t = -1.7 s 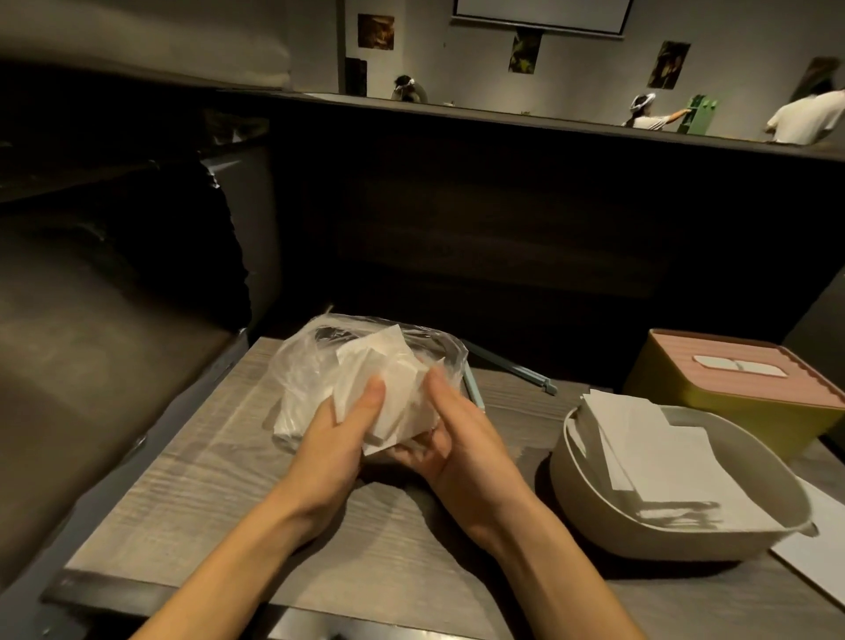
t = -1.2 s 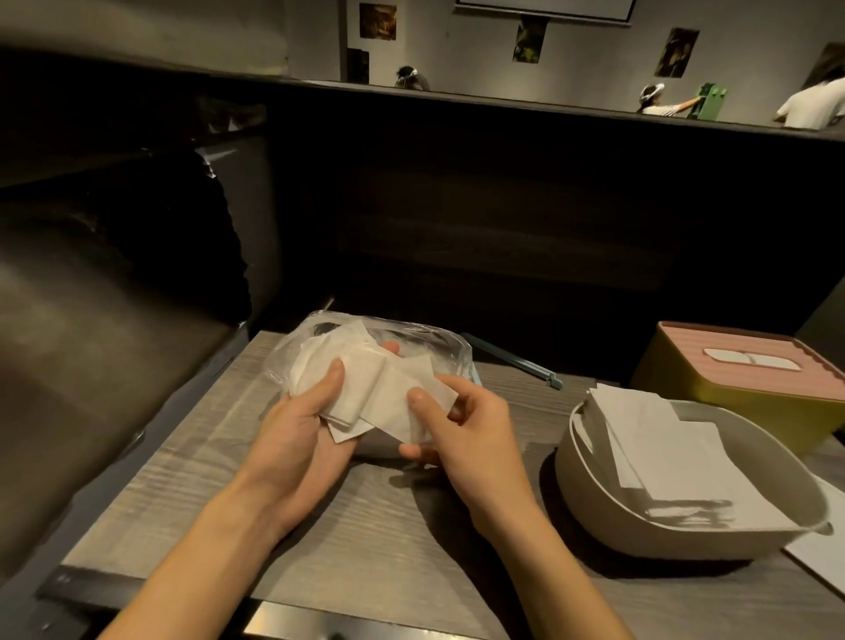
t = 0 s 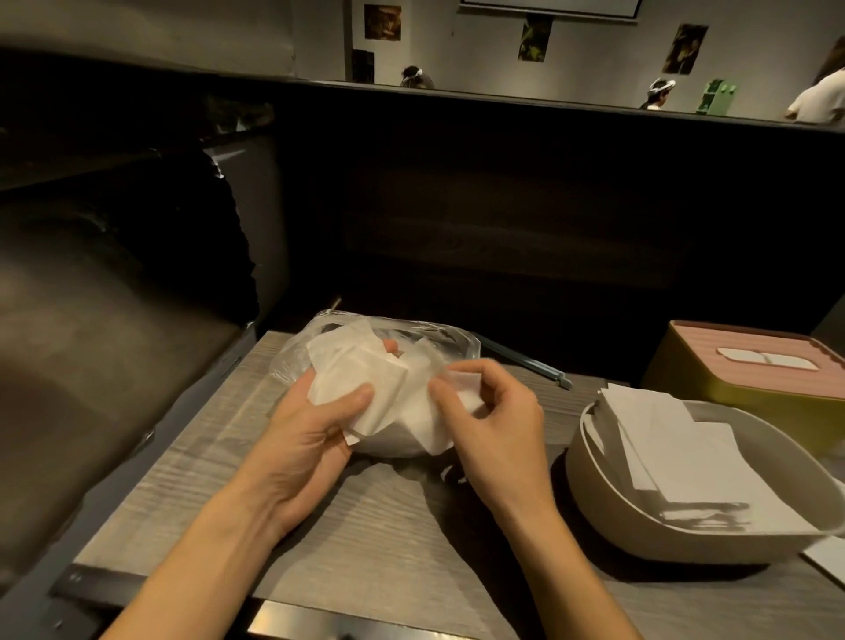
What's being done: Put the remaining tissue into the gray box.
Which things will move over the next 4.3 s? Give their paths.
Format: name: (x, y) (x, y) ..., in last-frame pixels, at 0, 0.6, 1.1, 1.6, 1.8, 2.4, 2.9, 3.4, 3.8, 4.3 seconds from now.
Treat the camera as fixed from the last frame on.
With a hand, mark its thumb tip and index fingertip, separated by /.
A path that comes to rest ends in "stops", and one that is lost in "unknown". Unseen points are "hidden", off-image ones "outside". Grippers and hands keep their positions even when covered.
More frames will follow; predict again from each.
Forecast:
stack of white tissues: (376, 383) (392, 413) (401, 411) (402, 419) (394, 412) (385, 412) (375, 405) (374, 405) (370, 415) (392, 408)
left hand: (371, 387)/(379, 348) (415, 444)/(409, 372) (394, 418)/(414, 381) (377, 395)/(416, 394) (377, 398)/(417, 396) (368, 384)/(402, 378) (349, 365)/(391, 364) (351, 365)/(396, 365) (351, 374)/(398, 370) (361, 375)/(404, 371)
right hand: (437, 381)/(439, 371) (394, 422)/(407, 407) (433, 388)/(450, 382) (424, 384)/(410, 363) (422, 390)/(428, 368) (411, 384)/(424, 394) (415, 376)/(414, 368) (401, 381)/(390, 402) (469, 354)/(449, 351) (426, 377)/(411, 379)

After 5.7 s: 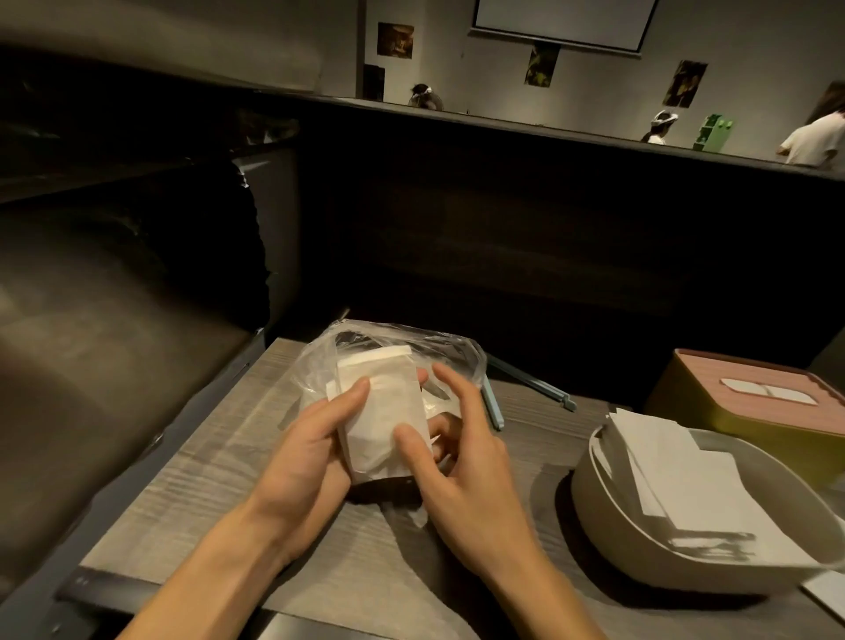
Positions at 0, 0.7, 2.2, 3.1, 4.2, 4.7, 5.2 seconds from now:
stack of white tissues: (383, 412) (332, 429) (334, 420) (335, 423) (339, 421) (360, 423) (408, 419)
left hand: (365, 385)/(412, 377) (307, 386)/(352, 388) (309, 382)/(367, 388) (311, 383)/(372, 392) (310, 382)/(370, 387) (332, 379)/(380, 380) (378, 372)/(429, 373)
right hand: (397, 429)/(424, 366) (426, 400)/(390, 367) (377, 403)/(365, 374) (384, 404)/(371, 371) (376, 379)/(391, 391) (429, 330)/(413, 308) (450, 346)/(431, 369)

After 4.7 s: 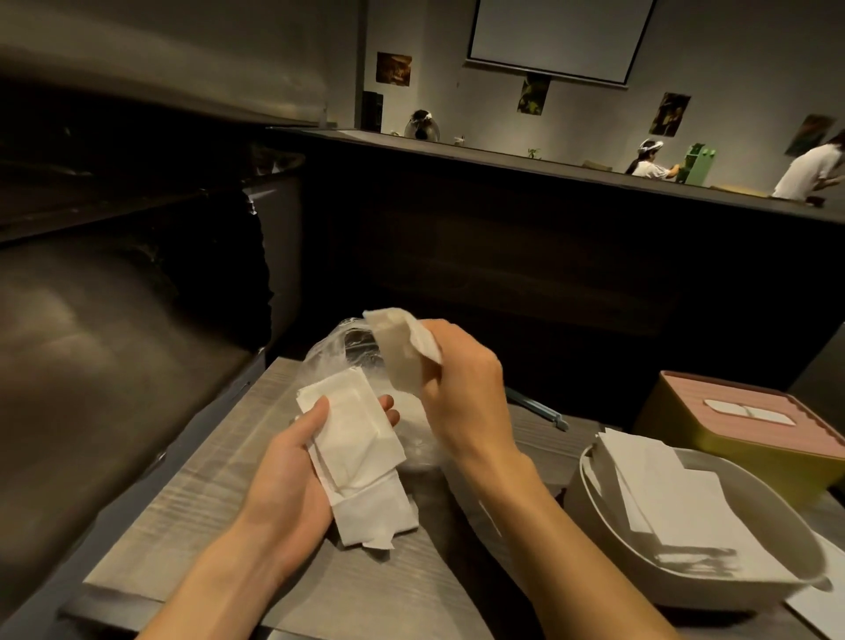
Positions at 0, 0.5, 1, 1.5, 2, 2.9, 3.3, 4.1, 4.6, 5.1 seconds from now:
stack of white tissues: (357, 442) (402, 439) (396, 436) (399, 434) (364, 407) (349, 402) (413, 436) (396, 439) (380, 432) (401, 449)
left hand: (329, 399)/(376, 401) (374, 393)/(423, 393) (395, 413)/(418, 406) (367, 387)/(428, 396) (346, 378)/(398, 375) (325, 376)/(368, 357) (374, 392)/(418, 395) (406, 432)/(409, 402) (399, 422)/(405, 397) (375, 387)/(435, 398)
right hand: (424, 352)/(408, 331) (444, 368)/(425, 390) (469, 370)/(473, 325) (425, 389)/(423, 374) (385, 465)/(420, 353) (433, 417)/(416, 425) (464, 375)/(432, 387) (427, 415)/(430, 376) (469, 379)/(468, 378) (409, 394)/(406, 386)

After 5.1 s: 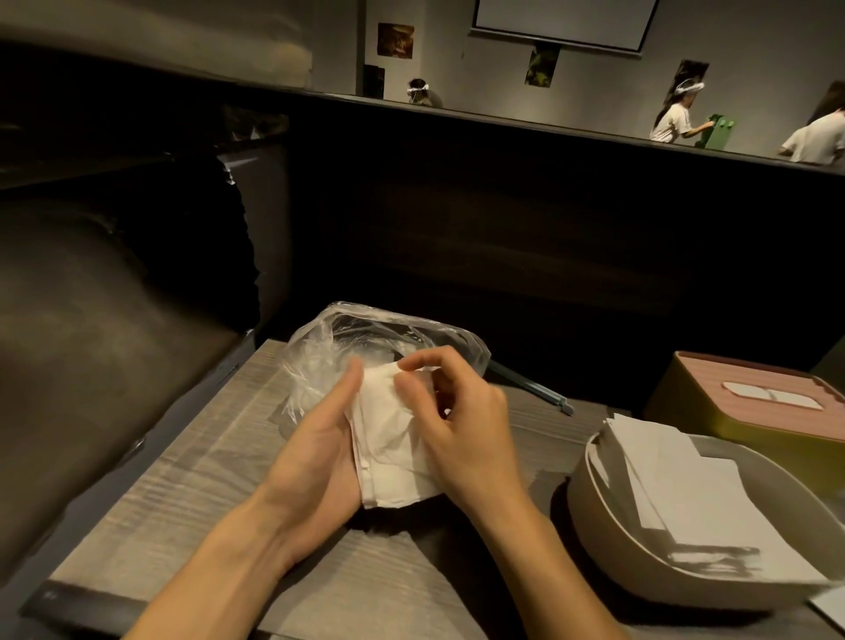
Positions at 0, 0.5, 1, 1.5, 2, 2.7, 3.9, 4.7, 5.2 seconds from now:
stack of white tissues: (392, 435) (373, 419) (363, 410) (360, 395) (359, 404) (427, 468) (436, 474) (753, 449) (756, 502)
left hand: (364, 368)/(430, 380) (353, 372)/(401, 375) (336, 367)/(389, 372) (331, 360)/(385, 360) (323, 362)/(383, 364) (415, 490)/(402, 389) (397, 453)/(412, 454) (717, 368)/(704, 354) (732, 445)/(725, 433)
right hand: (400, 376)/(398, 368) (371, 436)/(385, 384) (383, 430)/(393, 432) (389, 407)/(389, 426) (386, 407)/(407, 398) (425, 496)/(462, 392) (463, 473)/(458, 452) (815, 478)/(806, 480) (824, 519)/(795, 521)

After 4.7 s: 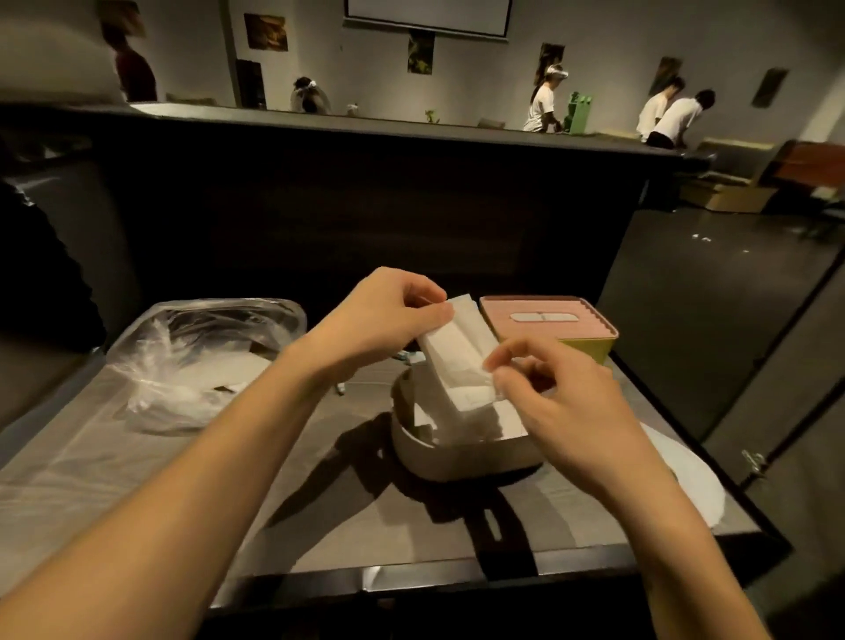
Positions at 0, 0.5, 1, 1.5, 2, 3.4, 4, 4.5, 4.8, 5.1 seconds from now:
stack of white tissues: (461, 354) (508, 396) (492, 401) (473, 397) (451, 393) stops
stack of white tissues: (211, 376) (211, 376) (211, 376) (211, 376) (213, 371) (236, 382) (227, 435) (241, 475) (238, 472) (221, 424)
left hand: (453, 303)/(454, 295) (501, 360)/(496, 353) (486, 355)/(487, 363) (390, 334)/(396, 347) (213, 409)/(210, 403) (207, 415)/(246, 365) (231, 437)/(252, 434) (242, 457)/(255, 459) (243, 448)/(251, 458) (225, 427)/(242, 425)
right hand: (494, 364)/(485, 365) (542, 395)/(530, 402) (521, 410)/(499, 426) (404, 348)/(377, 352) (215, 394)/(227, 375) (236, 370)/(230, 351) (249, 353)/(222, 375) (170, 408)/(190, 378) (195, 384)/(200, 363) (209, 358)/(223, 325)

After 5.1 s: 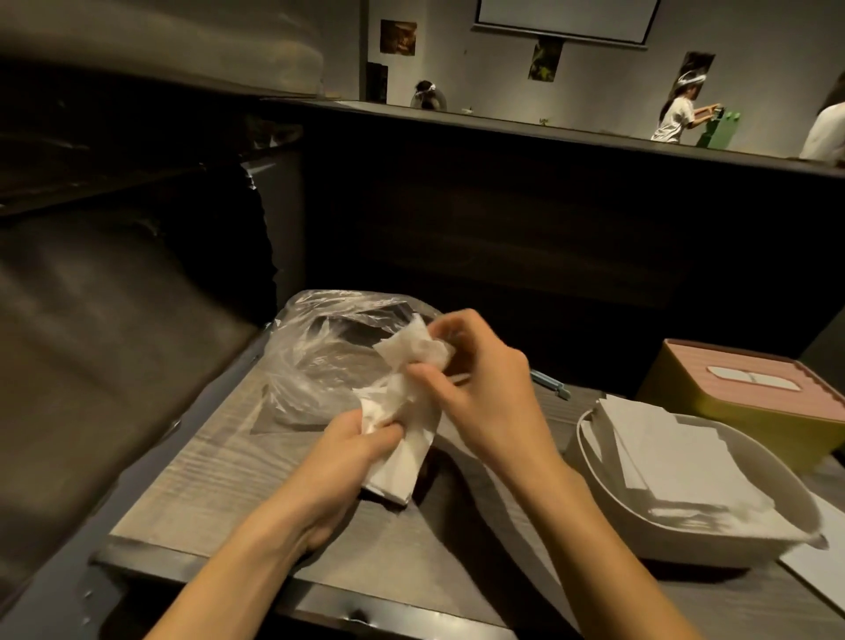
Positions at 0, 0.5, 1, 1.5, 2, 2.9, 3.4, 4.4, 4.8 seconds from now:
stack of white tissues: (400, 429) (407, 421) (404, 414) (407, 418) (440, 435) (412, 430) (412, 424) (461, 441) (671, 410)
left hand: (399, 431)/(415, 432) (409, 395)/(427, 391) (408, 410)/(406, 393) (421, 413)/(436, 392) (436, 456)/(451, 428) (410, 400)/(439, 402) (403, 413)/(415, 394) (431, 416)/(420, 360) (619, 362)/(605, 318)
right hand: (409, 362)/(425, 331) (460, 385)/(461, 375) (451, 400)/(444, 388) (425, 402)/(430, 401) (486, 357)/(476, 347) (423, 402)/(434, 386) (419, 439)/(422, 401) (472, 448)/(478, 396) (667, 407)/(688, 355)

